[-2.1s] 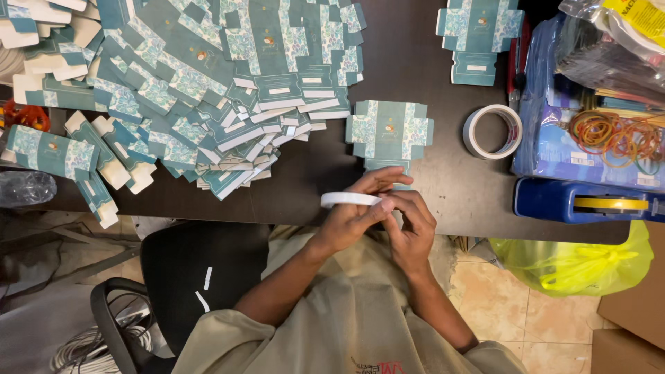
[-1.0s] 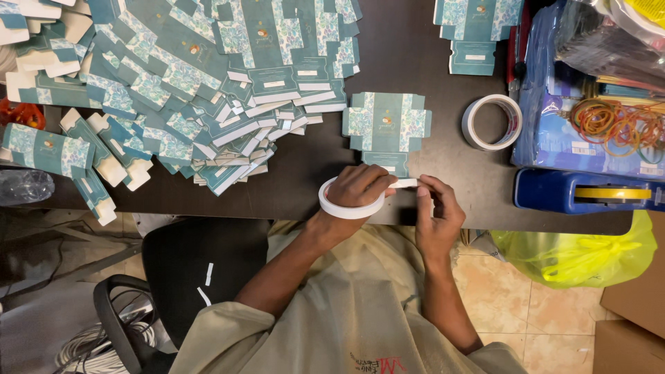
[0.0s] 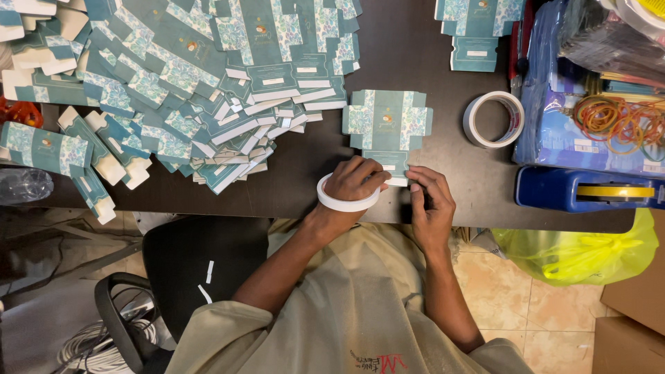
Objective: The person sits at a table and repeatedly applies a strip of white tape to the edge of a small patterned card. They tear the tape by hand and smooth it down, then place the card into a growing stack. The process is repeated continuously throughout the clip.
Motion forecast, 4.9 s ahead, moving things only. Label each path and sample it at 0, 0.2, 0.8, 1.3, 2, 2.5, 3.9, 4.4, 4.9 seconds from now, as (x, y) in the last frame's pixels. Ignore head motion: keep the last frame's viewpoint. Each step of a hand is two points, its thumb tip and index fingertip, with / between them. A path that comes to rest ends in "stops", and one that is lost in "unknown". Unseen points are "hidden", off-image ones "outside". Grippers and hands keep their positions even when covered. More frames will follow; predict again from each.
white tape roll: (348, 192) (348, 192) (324, 182) (320, 183) (320, 187) (319, 185) (325, 185) stops
left hand: (387, 185)/(384, 180) (387, 185)/(382, 181) (364, 174)/(372, 172) (358, 173)/(370, 172) (360, 175)/(370, 172) (358, 177)/(370, 172) (352, 185)/(376, 170) stops
right hand: (416, 181)/(407, 171) (415, 179)/(407, 172) (405, 177)/(406, 171) (403, 178)/(405, 172) (395, 180)/(405, 167) (366, 175)/(377, 155) stops

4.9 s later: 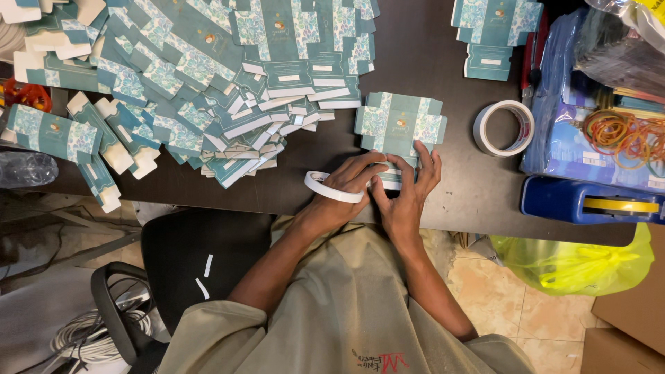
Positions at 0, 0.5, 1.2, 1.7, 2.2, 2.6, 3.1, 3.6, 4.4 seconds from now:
white tape roll: (335, 187) (336, 185) (336, 184) (335, 185) (333, 184) (341, 188) (344, 178) (350, 175) (246, 169)
teal patterned card: (400, 131) (399, 132) (400, 132) (401, 131) (397, 130) (397, 131) (395, 131) (395, 126) (312, 37)
left hand: (362, 188)/(386, 172) (361, 189)/(388, 170) (359, 189)/(389, 170) (355, 196)/(388, 171) (354, 197)/(388, 172) (384, 198)/(389, 170) (386, 194)/(386, 174) (386, 173)/(385, 171) (293, 115)/(291, 120)
right hand: (374, 176)/(390, 156) (374, 176)/(391, 157) (375, 177)/(393, 156) (376, 176)/(393, 156) (369, 186)/(393, 156) (414, 181)/(408, 162) (436, 181)/(420, 167) stops

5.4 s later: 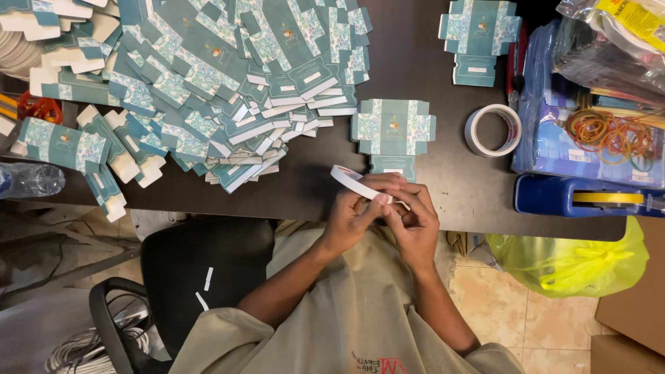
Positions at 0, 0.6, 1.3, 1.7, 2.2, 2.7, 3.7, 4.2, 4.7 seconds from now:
white tape roll: (359, 185) (354, 195) (369, 185) (372, 188) (368, 187) (370, 190) (353, 183) (336, 180) (336, 181)
left hand: (393, 201)/(402, 186) (388, 195)/(391, 191) (398, 184)/(399, 181) (395, 184)/(397, 184) (396, 184)/(398, 181) (394, 185)/(398, 183) (395, 184)/(392, 168) (372, 174)/(381, 169) (372, 176)/(382, 169)
right hand: (385, 204)/(390, 189) (405, 198)/(411, 185) (423, 187)/(416, 178) (422, 187)/(416, 177) (422, 187)/(416, 178) (421, 187)/(415, 178) (414, 180)/(417, 179) stops

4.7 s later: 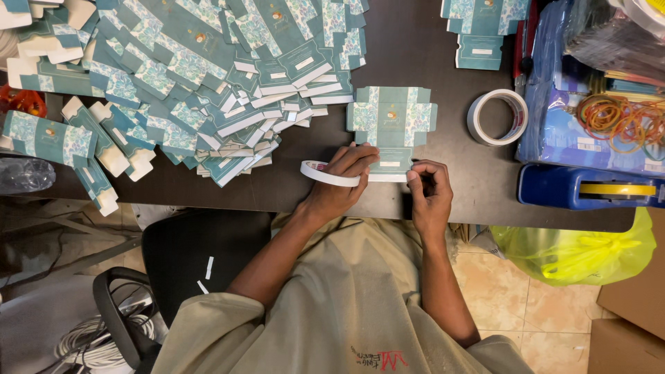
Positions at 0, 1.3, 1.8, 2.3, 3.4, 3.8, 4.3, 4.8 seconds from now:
white tape roll: (330, 173) (329, 179) (329, 173) (328, 177) (343, 164) (332, 164) (227, 151) (334, 185)
teal patterned card: (392, 123) (392, 123) (392, 124) (392, 125) (393, 122) (394, 119) (261, 15) (266, 35)
left hand: (368, 167)/(379, 160) (362, 172)/(378, 161) (359, 174)/(379, 160) (354, 186)/(380, 164) (382, 170)/(383, 164) (370, 161)/(371, 157) (257, 104)/(260, 89) (363, 179)/(384, 148)
right hand: (413, 170)/(416, 170) (368, 170)/(383, 151) (369, 170)/(383, 152) (371, 169)/(383, 151) (440, 177)/(431, 155) (440, 175)/(424, 159) (439, 173)/(418, 161) (389, 189)/(372, 177)

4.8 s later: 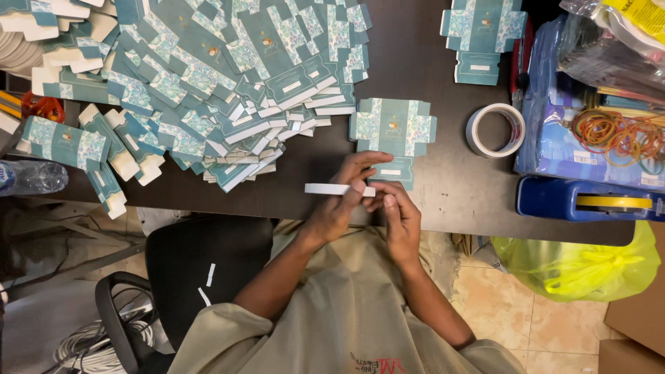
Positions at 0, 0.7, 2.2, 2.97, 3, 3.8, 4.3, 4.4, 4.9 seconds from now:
white tape roll: (335, 189) (349, 200) (353, 193) (328, 181) (329, 182) (327, 182) (327, 183) (328, 183) (331, 188)
left hand: (362, 182)/(383, 154) (396, 188)/(394, 183) (393, 187)/(390, 181) (367, 172)/(377, 168) stops
right hand: (388, 194)/(371, 183) (423, 190)/(428, 175) (411, 178)/(413, 174) (406, 179)/(409, 175) (405, 179)/(409, 175) (405, 180)/(408, 177) (404, 180)/(407, 176) (404, 180)/(408, 176) (375, 176)/(384, 161)

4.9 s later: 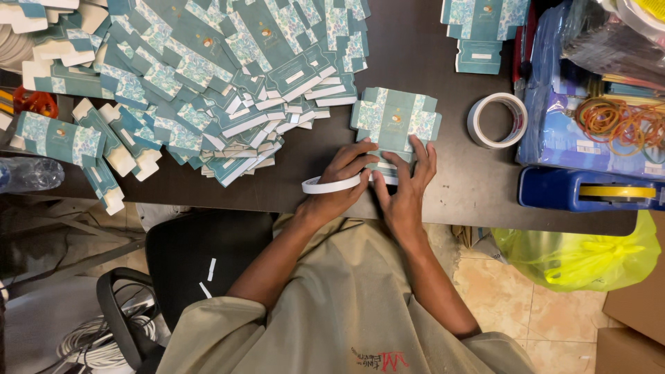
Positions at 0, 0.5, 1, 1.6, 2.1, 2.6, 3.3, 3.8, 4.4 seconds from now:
white tape roll: (331, 184) (343, 192) (341, 193) (341, 195) (338, 196) (342, 198) (345, 188) (323, 181) (263, 166)
teal patterned card: (395, 126) (396, 128) (396, 127) (395, 127) (396, 127) (396, 128) (398, 127) (401, 120) (258, 17)
left hand: (369, 169)/(379, 162) (378, 180)/(390, 167) (372, 181)/(388, 167) (370, 186)/(387, 166) (370, 181)/(388, 165) (365, 205)/(390, 168) (393, 187)/(389, 167) (377, 150)/(372, 146) (311, 128)/(302, 96)
right hand: (376, 171)/(385, 156) (380, 177)/(388, 153) (378, 176)/(389, 152) (377, 175)/(388, 152) (377, 174)/(389, 152) (379, 175)/(390, 152) (451, 178)/(435, 158) (445, 178)/(431, 159) (427, 174)/(425, 163)

